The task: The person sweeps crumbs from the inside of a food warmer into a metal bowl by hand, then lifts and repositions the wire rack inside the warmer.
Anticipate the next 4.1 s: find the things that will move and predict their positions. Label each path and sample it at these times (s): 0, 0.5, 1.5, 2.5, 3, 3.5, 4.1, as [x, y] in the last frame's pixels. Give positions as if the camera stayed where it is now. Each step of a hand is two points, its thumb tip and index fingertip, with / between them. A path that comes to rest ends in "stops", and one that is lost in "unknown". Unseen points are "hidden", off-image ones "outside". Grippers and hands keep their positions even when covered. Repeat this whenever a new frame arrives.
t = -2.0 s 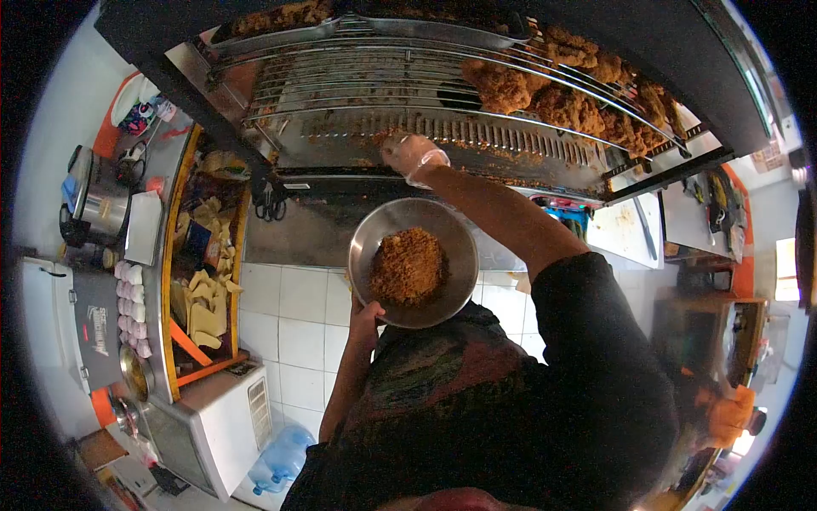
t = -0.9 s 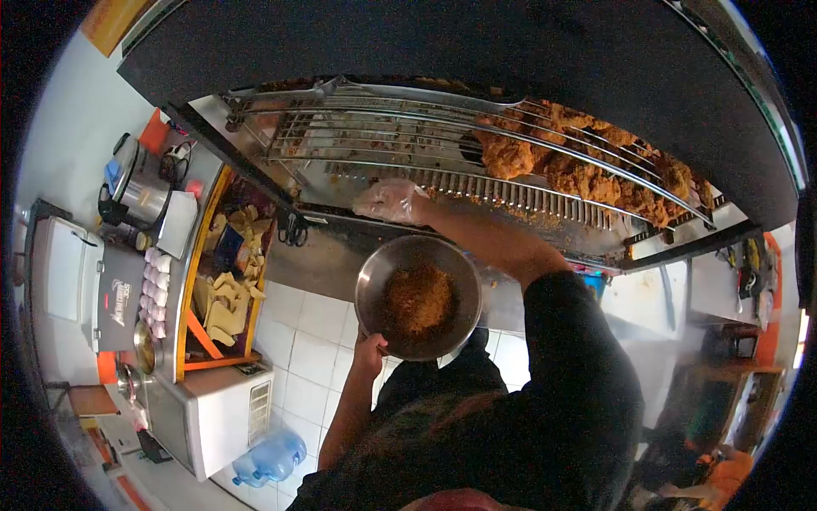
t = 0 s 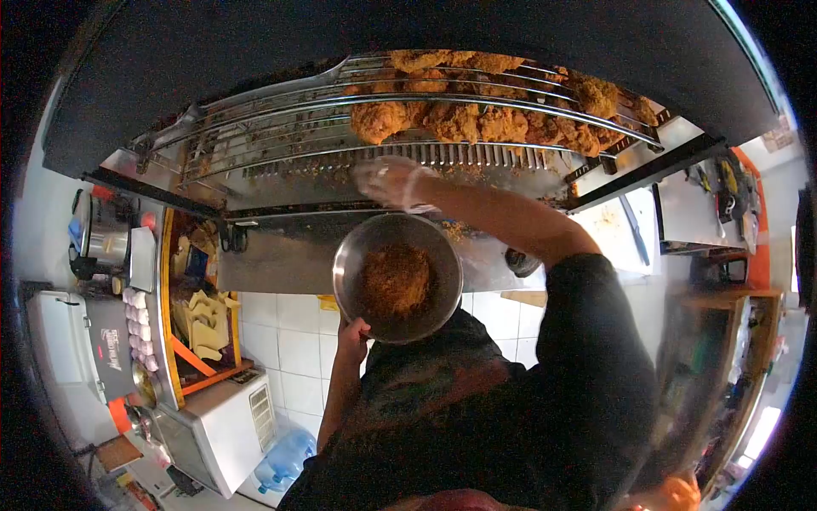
metal bowl of crumbs: [397, 277] [405, 276] [407, 278] [422, 273] stops
left hand: [365, 326]/[359, 313] [369, 319]/[367, 307] [369, 316]/[367, 296] [384, 312]/[379, 286] stops
right hand: [375, 199]/[363, 186] [429, 195]/[423, 176] [380, 194]/[404, 176] [414, 240]/[413, 232] [433, 182]/[435, 176] [410, 184]/[411, 181] [399, 242]/[393, 223]

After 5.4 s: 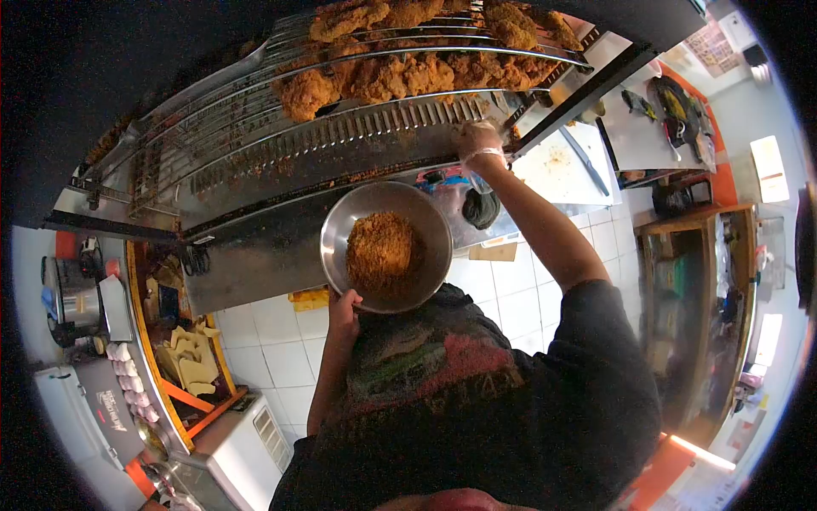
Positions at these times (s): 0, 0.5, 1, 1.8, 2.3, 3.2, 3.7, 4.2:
metal bowl of crumbs: [386, 247] [386, 247] [386, 246] [365, 258] [341, 268] [305, 296] [262, 308] [236, 314]
dark cleaning cloth: [480, 208] [480, 208] [480, 208] [469, 132] [430, 137] [311, 173] [180, 234] [203, 200]
left hand: [356, 300]/[347, 279] [357, 295]/[349, 278] [353, 296]/[349, 288] [339, 313]/[327, 290] [325, 327]/[307, 307] [311, 355]/[293, 338] [270, 362]/[254, 346] [239, 367]/[228, 352]
right hand: [466, 138]/[465, 138] [442, 154]/[448, 145] [401, 217]/[391, 202] [485, 134]/[498, 123] [434, 150]/[440, 115] [336, 197]/[320, 179] [189, 232]/[174, 223] [209, 220]/[208, 203]

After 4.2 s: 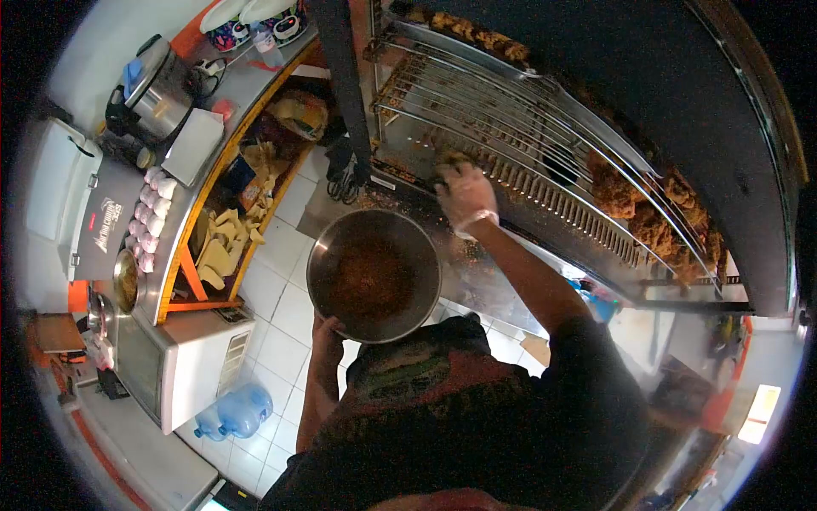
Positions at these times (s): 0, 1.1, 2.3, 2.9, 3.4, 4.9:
metal bowl of crumbs: [374, 275] [364, 264] [371, 266] [387, 283] [388, 287] [408, 333]
dark cleaning cloth: [452, 166] [391, 159] [521, 191] [515, 178] [412, 117] hidden
left hand: [339, 323]/[332, 299] [328, 311]/[323, 288] [335, 308]/[331, 285] [358, 332]/[348, 312] [365, 334]/[354, 315] [396, 366]/[380, 366]
right hand: [442, 187]/[449, 170] [403, 168]/[394, 153] [521, 210]/[523, 195] [524, 174]/[531, 160] [441, 133]/[432, 119] [546, 124]/[547, 115]

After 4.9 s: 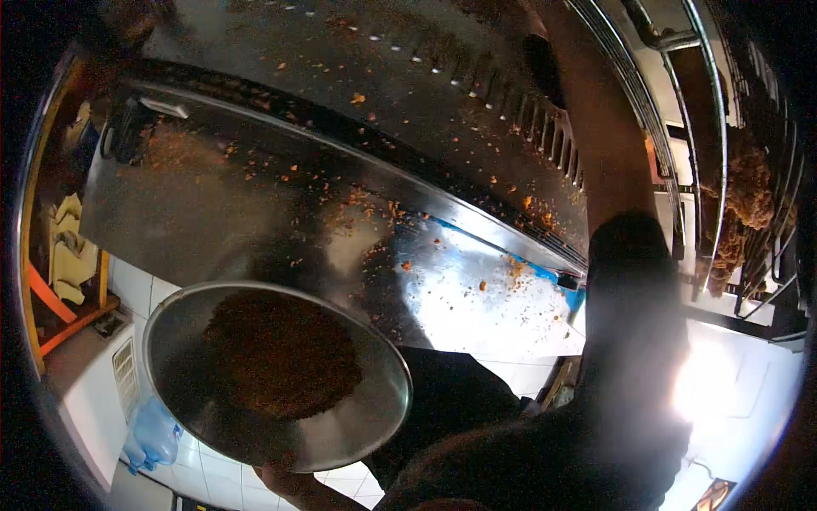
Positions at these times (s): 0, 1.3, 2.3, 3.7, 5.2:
metal bowl of crumbs: [277, 374] [255, 380] [335, 392] [422, 384] [397, 370]
left hand: [271, 445]/[252, 432] [243, 454]/[235, 433] [332, 464]/[307, 448] [385, 452]/[365, 428] [323, 439]/[310, 406]
right hand: [520, 9]/outside [639, 135]/[647, 133] [624, 133]/[634, 120] [606, 81]/[606, 66] [554, 28]/[554, 16]

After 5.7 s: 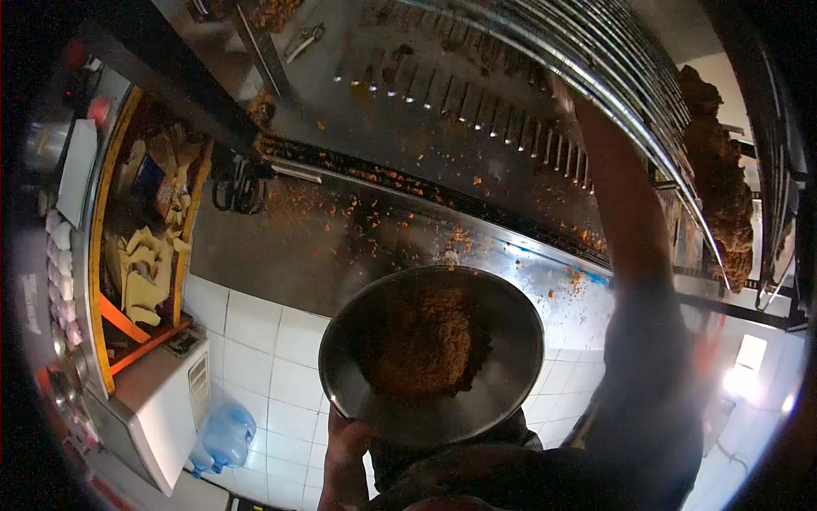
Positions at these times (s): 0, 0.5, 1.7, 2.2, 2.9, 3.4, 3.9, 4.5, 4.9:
metal bowl of crumbs: [431, 355] [426, 348] [403, 346] [406, 346] [403, 356] [399, 367] [411, 360] [422, 356] [426, 355]
dark cleaning cloth: hidden hidden hidden hidden [320, 60] [369, 131] [318, 120] [385, 117] [428, 118]
left hand: [370, 425]/[354, 378] [360, 418]/[346, 374] [337, 408]/[325, 373] [342, 416]/[330, 374] [344, 428]/[331, 385] [345, 443]/[329, 398] [351, 436]/[339, 388] [362, 426]/[346, 382] [368, 422]/[354, 380]
right hand: [545, 81]/[541, 63] [491, 7]/outside outside outside [322, 55]/[304, 37] [360, 103]/[343, 94] [364, 141]/[346, 123] [461, 50]/[461, 22] [514, 50]/[514, 29]

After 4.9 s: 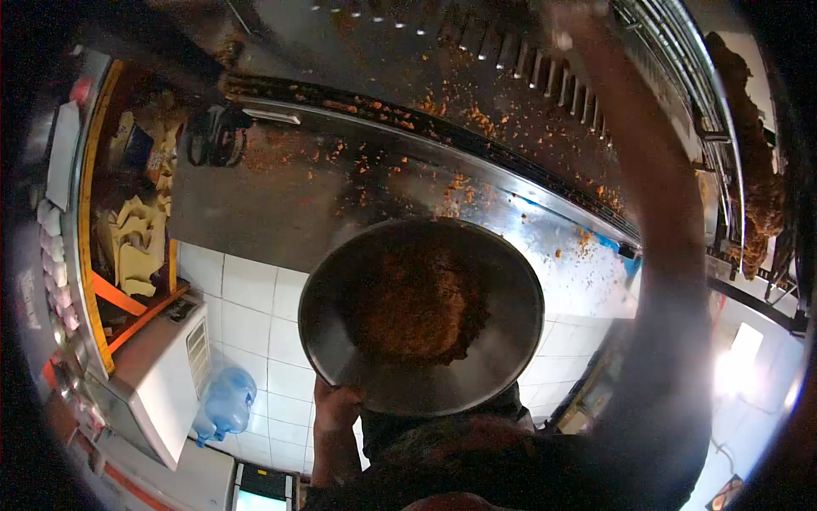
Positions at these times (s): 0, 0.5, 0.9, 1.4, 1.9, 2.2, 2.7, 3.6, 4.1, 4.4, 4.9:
metal bowl of crumbs: [421, 317] [428, 315] [451, 323] [489, 325] [506, 337] [504, 335] [513, 338] [514, 341] [507, 356] [503, 369] [535, 381]
dark cleaning cloth: [422, 42] [481, 50] [543, 78] [599, 113] [644, 129] [669, 142] [666, 184] [688, 180] [684, 176] [676, 225] [674, 224]
left hand: [357, 393]/[342, 345] [364, 394]/[348, 342] [397, 397]/[375, 355] [463, 401]/[435, 371] [479, 407]/[452, 380] [472, 405]/[447, 376] [475, 402]/[461, 373] [479, 416]/[459, 375] [465, 424]/[447, 387] [456, 438]/[439, 398] [487, 454]/[472, 418]
right hand: outside [546, 30]/[520, 19] [586, 6]/outside [625, 129]/[616, 103] [656, 140]/[651, 123] [675, 139]/[680, 126] [673, 204]/[680, 186] [688, 185]/[693, 179] [682, 186]/[690, 179] [679, 232]/[680, 226] [681, 233]/[682, 228]

